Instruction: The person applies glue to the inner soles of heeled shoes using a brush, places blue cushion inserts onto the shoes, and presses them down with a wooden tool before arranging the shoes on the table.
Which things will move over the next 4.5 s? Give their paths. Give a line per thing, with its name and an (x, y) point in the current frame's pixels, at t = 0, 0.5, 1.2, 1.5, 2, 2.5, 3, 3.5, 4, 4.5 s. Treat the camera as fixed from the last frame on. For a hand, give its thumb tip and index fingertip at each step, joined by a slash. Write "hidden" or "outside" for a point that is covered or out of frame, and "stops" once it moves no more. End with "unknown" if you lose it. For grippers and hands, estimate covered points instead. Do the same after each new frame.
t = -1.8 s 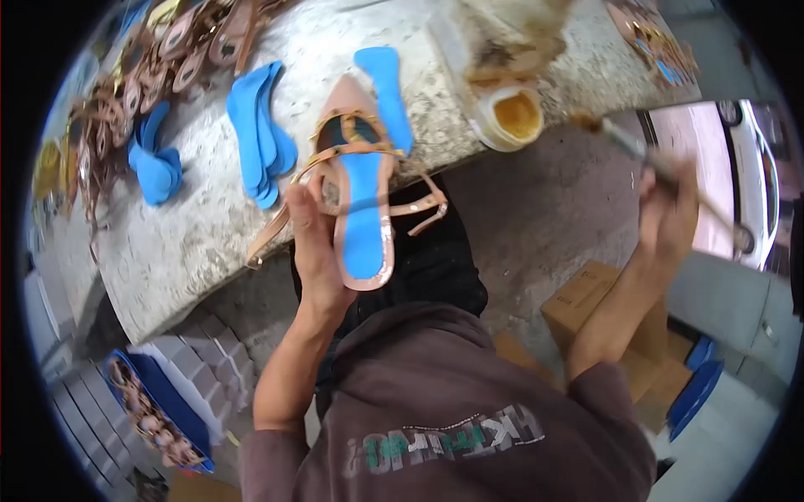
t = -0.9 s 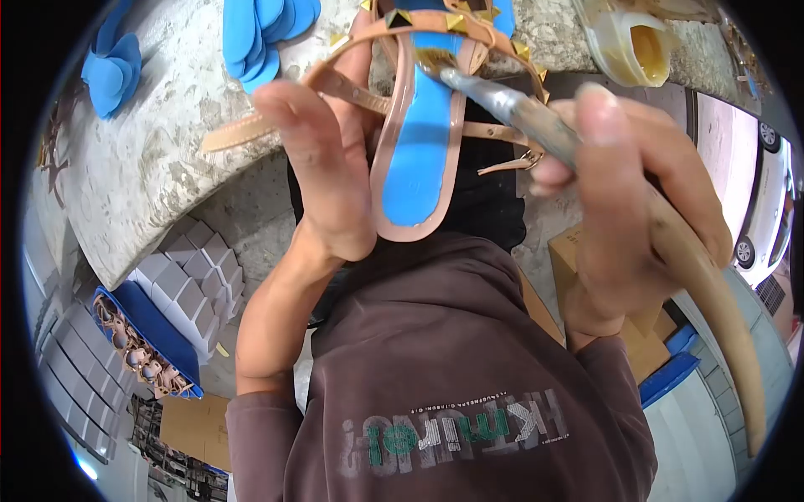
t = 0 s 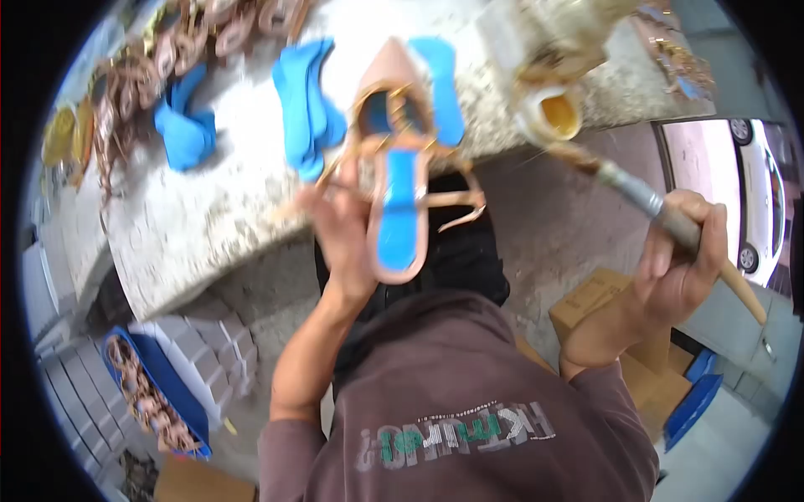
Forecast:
wooden-handled glue brush: (672, 220) (592, 110) (607, 101) stops
pink studded heeled shoe: (396, 163) (288, 174) hidden outside outside outside outside outside outside hidden
left hand: (281, 198)/(372, 146) (213, 362)/(280, 162) (608, 135)/(538, 7) outside outside outside outside outside unknown
right hand: (718, 222)/(686, 212) (653, 92)/(617, 100) (751, 150)/(758, 136) (637, 20)/(639, 18) outside outside outside outside unknown

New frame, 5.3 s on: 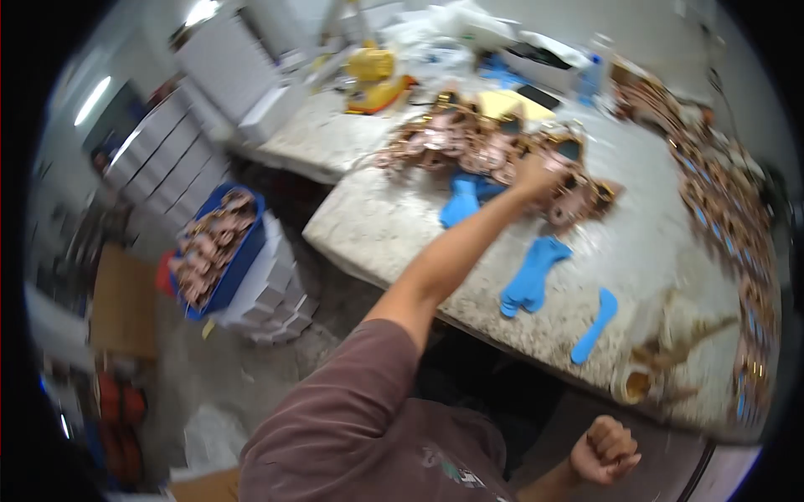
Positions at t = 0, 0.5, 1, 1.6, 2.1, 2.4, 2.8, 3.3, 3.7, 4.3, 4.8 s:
wooden-handled glue brush: (672, 397) (671, 400) (670, 404) (679, 468) (684, 464) hidden (582, 462) (605, 414) (600, 419) (572, 470) (603, 369)
pink studded heeled shoe: (559, 153) (503, 285) (419, 277) (484, 324) (522, 352) (525, 357) (533, 363) (522, 362) (515, 363) (516, 360) (520, 356)
left hand: (561, 176)/(545, 170) (478, 322)/(486, 282) (404, 296)/(418, 294) (475, 353)/(478, 313) (517, 371)/(527, 337) (522, 361)/(528, 339) (511, 325)/(540, 332) (486, 319)/(526, 333) (488, 314)/(531, 326) (510, 304)/(541, 327) (510, 322)/(541, 332)
right hand: (638, 459)/(603, 460) (556, 425)/(539, 418) (656, 400)/(658, 387) (700, 452)/(686, 443) (687, 411)/(676, 413) (702, 449)/(696, 442) (603, 389)/(597, 389) (575, 347)/(568, 359) (580, 362)/(568, 376) (550, 402)/(550, 406) (549, 380)/(549, 367)

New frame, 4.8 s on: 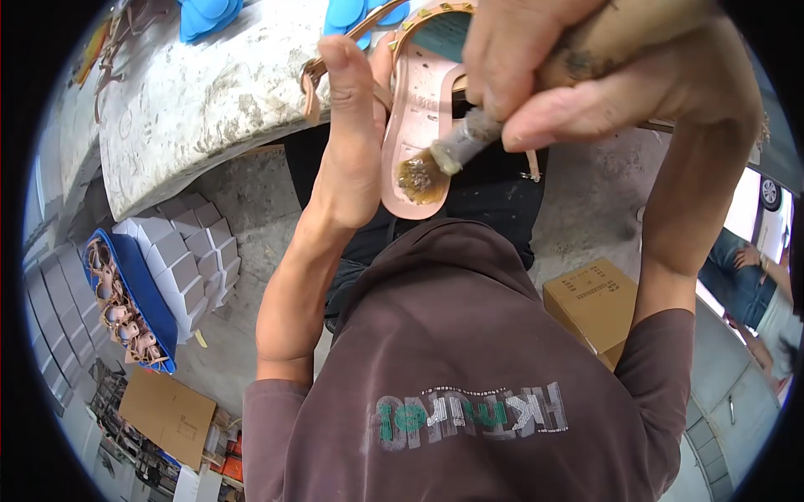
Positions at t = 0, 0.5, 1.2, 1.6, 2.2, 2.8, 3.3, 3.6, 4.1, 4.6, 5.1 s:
wooden-handled glue brush: (572, 69) (577, 238) (536, 214) (546, 207) outside hidden (476, 60) (446, 65) (431, 65) (445, 123) (445, 101)
pink studded heeled shoe: (425, 100) (436, 95) (434, 102) (424, 114) (179, 129) (392, 123) (454, 97) (448, 109) (442, 113) (453, 96) (454, 90)
blue cushion insert: hidden hidden hidden hidden outside outside (422, 130) (434, 122) (440, 126) (444, 110) (443, 109)
left hand: (310, 46)/(434, 39) (304, 130)/(396, 59) (318, 129)/(382, 70) (273, 114)/(388, 55) (110, 225)/(171, 108) (289, 142)/(338, 87) (388, 87)/(472, 113) (426, 123)/(468, 118) (453, 190)/(470, 133) (451, 182)/(462, 119) (461, 182)/(459, 126)
right hand: (548, 132)/(522, 91) (538, 275)/(578, 222) (498, 173)/(514, 155) (523, 162)/(520, 146) outside unknown

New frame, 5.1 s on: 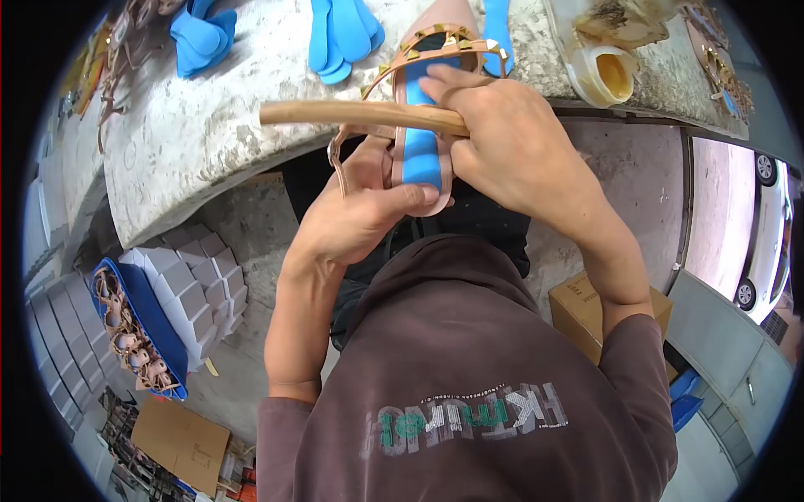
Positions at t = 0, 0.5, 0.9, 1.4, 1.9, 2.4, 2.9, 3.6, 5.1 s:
wooden-handled glue brush: (421, 118) (723, 159) (751, 207) (551, 112) (527, 195) (556, 146) (741, 201) (717, 221) (754, 166)
pink studded heeled shoe: (430, 107) (403, 105) (382, 114) (428, 137) (442, 133) (437, 128) outside outside outside
pink studded heeled shoe: hidden outside outside outside outside outside outside outside (410, 105)
blue cushion insert: (422, 125) (430, 113) (412, 123) (428, 134) (416, 130) (422, 128) outside outside hidden
left hand: (441, 190)/(437, 140) (442, 140)/(451, 132) (335, 96)/(417, 101) (327, 94)/(419, 77) (289, 86)/(394, 74) (310, 83)/(409, 71) outside outside (416, 145)/(383, 80)
right hand: (457, 130)/(440, 90) (716, 108)/(684, 106) (754, 177)/(732, 168) (487, 48)/(491, 57) (500, 92)/(500, 112) (562, 74)/(557, 122) (767, 220)/(747, 188) (731, 207)/(711, 197) (765, 152)/(745, 131)

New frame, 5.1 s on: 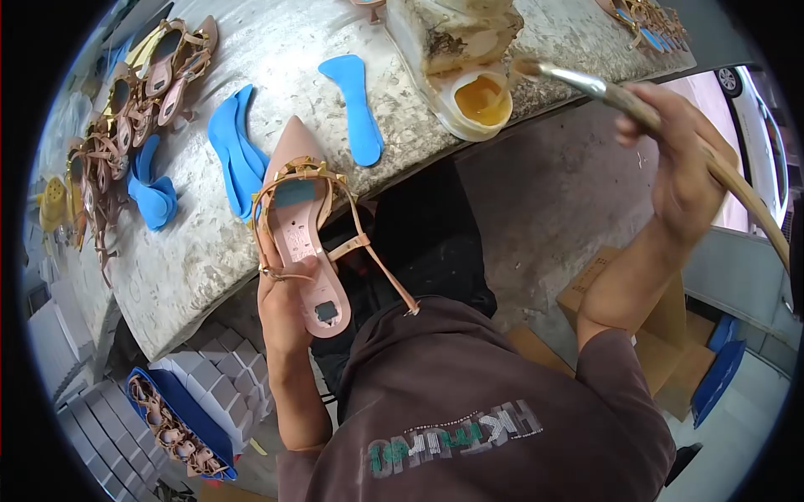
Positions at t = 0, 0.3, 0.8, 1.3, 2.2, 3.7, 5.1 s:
wooden-handled glue brush: (660, 125) (662, 119) (406, 210) (367, 210) (339, 299) (355, 281) (206, 112)
pink studded heeled shoe: (303, 228) (313, 233) (307, 249) (296, 258) (278, 283) (302, 241) (187, 314)
left hand: (311, 265)/(281, 212) (271, 248)/(281, 210) (222, 269)/(298, 200) (211, 272)/(288, 202) (186, 258)/(246, 199) (219, 292)/(275, 212) (168, 352)/(183, 302)
right hand: (669, 98)/(634, 86) (680, 108)/(647, 94) (337, 179)/(347, 193) (322, 187)/(339, 203) (354, 302)/(343, 263) (334, 259)/(325, 250) (216, 139)/(229, 118)

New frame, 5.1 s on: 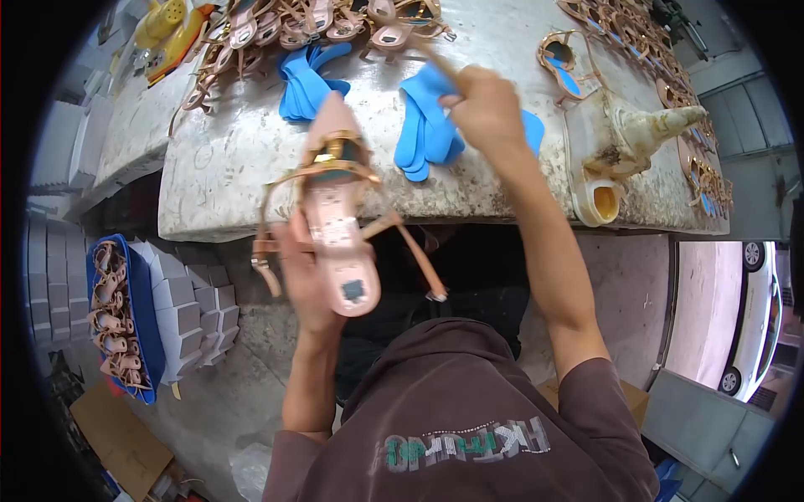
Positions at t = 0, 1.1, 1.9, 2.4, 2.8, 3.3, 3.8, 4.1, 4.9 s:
wooden-handled glue brush: (452, 75) (502, 192) (472, 230) (694, 284) (698, 271) (621, 281) (564, 244) (555, 283) (580, 255)
pink studded heeled shoe: (339, 207) (475, 230) (479, 223) (497, 214) (499, 210) (507, 214) (479, 225) (480, 227) (488, 218)
blue cushion insert: (436, 107) (471, 242) (473, 235) (489, 231) (490, 233) (503, 227) (475, 233) (478, 234) (484, 227)
left hand: (270, 227)/(323, 195) (478, 274)/(480, 243) (474, 277)/(481, 246) (478, 229)/(496, 242) (457, 203)/(483, 223) (468, 196)/(488, 185) (426, 202)/(464, 183) (391, 204)/(471, 187) (441, 193)/(472, 180)
right hand: (446, 100)/(462, 94) (489, 219)/(489, 209) (503, 242)/(478, 207) (716, 274)/(673, 247) (701, 247)/(688, 232) (633, 285)/(629, 277) (542, 214)/(539, 221) (584, 277)/(562, 275) (588, 209)/(570, 220)

